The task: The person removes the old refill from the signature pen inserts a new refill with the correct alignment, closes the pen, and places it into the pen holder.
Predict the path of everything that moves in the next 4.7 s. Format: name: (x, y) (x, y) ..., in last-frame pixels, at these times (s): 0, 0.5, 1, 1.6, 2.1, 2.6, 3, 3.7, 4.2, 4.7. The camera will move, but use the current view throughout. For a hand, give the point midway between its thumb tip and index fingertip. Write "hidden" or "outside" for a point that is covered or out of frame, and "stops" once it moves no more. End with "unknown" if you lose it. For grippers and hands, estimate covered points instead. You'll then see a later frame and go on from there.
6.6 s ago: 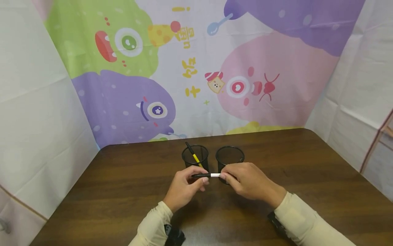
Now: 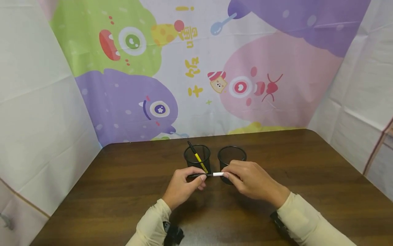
black pen front section: (196, 176) (196, 176) (194, 175) (192, 175) (190, 174) stops
left hand: (204, 174) (204, 173) (202, 173) (200, 172) (198, 172) stops

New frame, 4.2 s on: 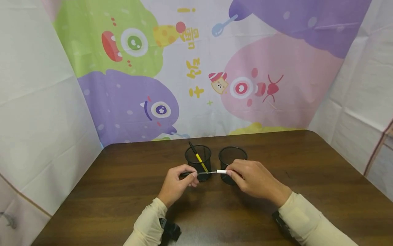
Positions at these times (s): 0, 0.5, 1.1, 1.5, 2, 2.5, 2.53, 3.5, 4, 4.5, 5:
white pen barrel: (224, 172) (224, 172) (223, 175) (223, 177) (222, 179) (223, 181) (223, 181) (227, 186) (227, 187) (229, 188) (229, 190)
right hand: (223, 171) (224, 172) (222, 175) (222, 176) (222, 178) (222, 180) (222, 181) (226, 186) (227, 187) stops

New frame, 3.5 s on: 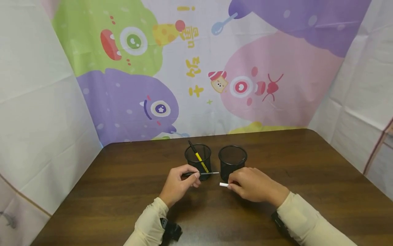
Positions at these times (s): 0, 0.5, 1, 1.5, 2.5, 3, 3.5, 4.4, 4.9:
white pen barrel: (226, 185) (227, 186) (228, 187) (228, 189) (232, 194) stops
right hand: (226, 185) (227, 186) (227, 187) (228, 188) (231, 191) (227, 188) (224, 184) (218, 175) (218, 176)

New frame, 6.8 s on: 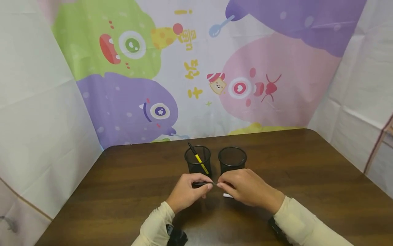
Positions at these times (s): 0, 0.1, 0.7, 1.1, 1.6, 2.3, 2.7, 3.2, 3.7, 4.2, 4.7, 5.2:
black pen front section: (201, 184) (201, 184) (201, 184) (200, 183) (199, 183) (197, 181) (196, 181) (195, 180) (194, 179) (192, 179) (192, 179) (189, 177)
thin pen refill: (216, 184) (216, 185) (214, 185) (214, 183) (214, 182) (215, 181) (215, 180) (215, 179) (215, 178) (215, 177) stops
left hand: (211, 182) (211, 181) (210, 183) (209, 181) (208, 180) (207, 179) (205, 179) (204, 177) (203, 175) (202, 176) (200, 175) (199, 173)
right hand: (215, 184) (216, 184) (214, 185) (213, 184) (213, 183) (216, 180) (217, 180) (218, 178) (219, 177) (221, 177) (222, 175) (223, 173)

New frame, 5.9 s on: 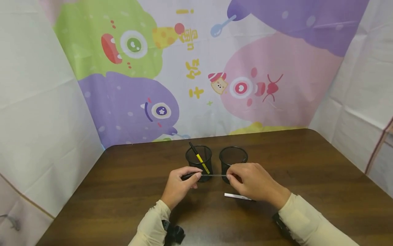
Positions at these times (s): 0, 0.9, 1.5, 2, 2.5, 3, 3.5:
thin pen refill: (217, 176) (216, 180) (216, 181) (215, 182) (216, 182) (215, 185) (213, 189)
right hand: (225, 175) (223, 179) (222, 180) (221, 181) (222, 182) (221, 183) (219, 185)

